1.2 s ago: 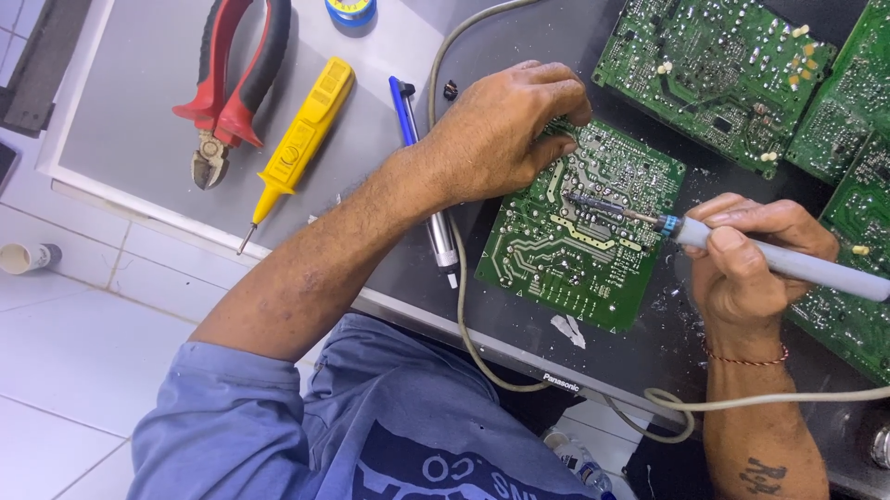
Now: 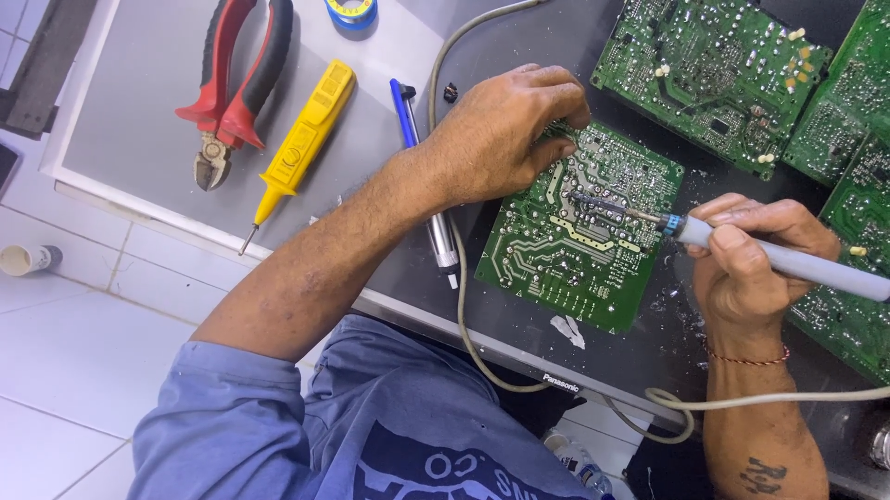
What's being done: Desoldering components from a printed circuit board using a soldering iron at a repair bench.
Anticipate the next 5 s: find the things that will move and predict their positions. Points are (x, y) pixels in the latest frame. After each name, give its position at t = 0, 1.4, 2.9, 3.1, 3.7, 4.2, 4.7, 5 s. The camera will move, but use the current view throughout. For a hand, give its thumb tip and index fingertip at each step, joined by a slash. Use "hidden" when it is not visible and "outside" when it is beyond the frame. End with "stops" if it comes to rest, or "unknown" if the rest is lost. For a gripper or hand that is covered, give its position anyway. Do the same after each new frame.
soldering iron with grey handle: (741, 246) (736, 242) (729, 256) stops
right hand: (718, 232)/(723, 227) (717, 225)/(721, 224) (710, 235)/(720, 234) (711, 236)/(717, 235) (702, 242)/(715, 242) (708, 235)/(719, 242) stops

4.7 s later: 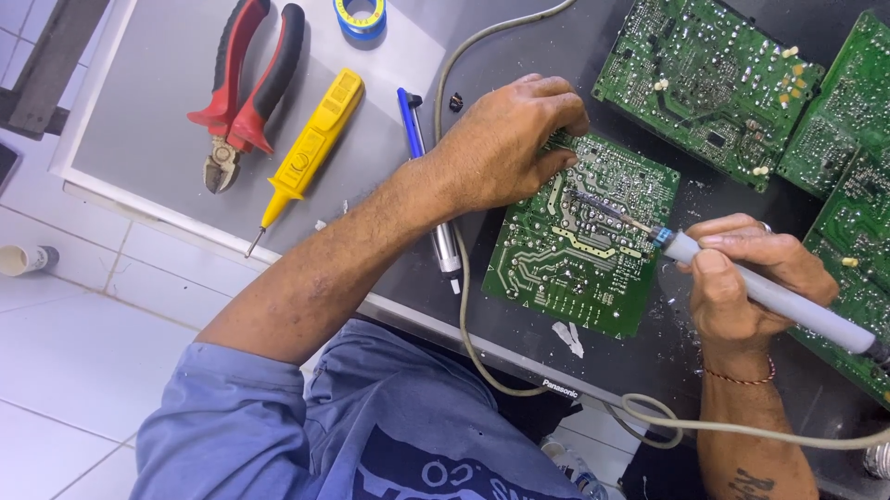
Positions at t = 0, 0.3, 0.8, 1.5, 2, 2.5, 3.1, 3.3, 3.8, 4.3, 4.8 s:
soldering iron with grey handle: (723, 271) (722, 269) (722, 270) (724, 270) (725, 269) (722, 271) (720, 270) (721, 267) (723, 266) (745, 260) (737, 259)
right hand: (708, 241)/(717, 248) (707, 243)/(715, 250) (708, 245)/(714, 249) (710, 246)/(717, 248) (712, 247)/(716, 248) (710, 247)/(715, 249) (706, 244)/(710, 250) (709, 245)/(714, 246) (708, 242)/(712, 246) (729, 242)/(736, 244) (720, 239)/(728, 238)

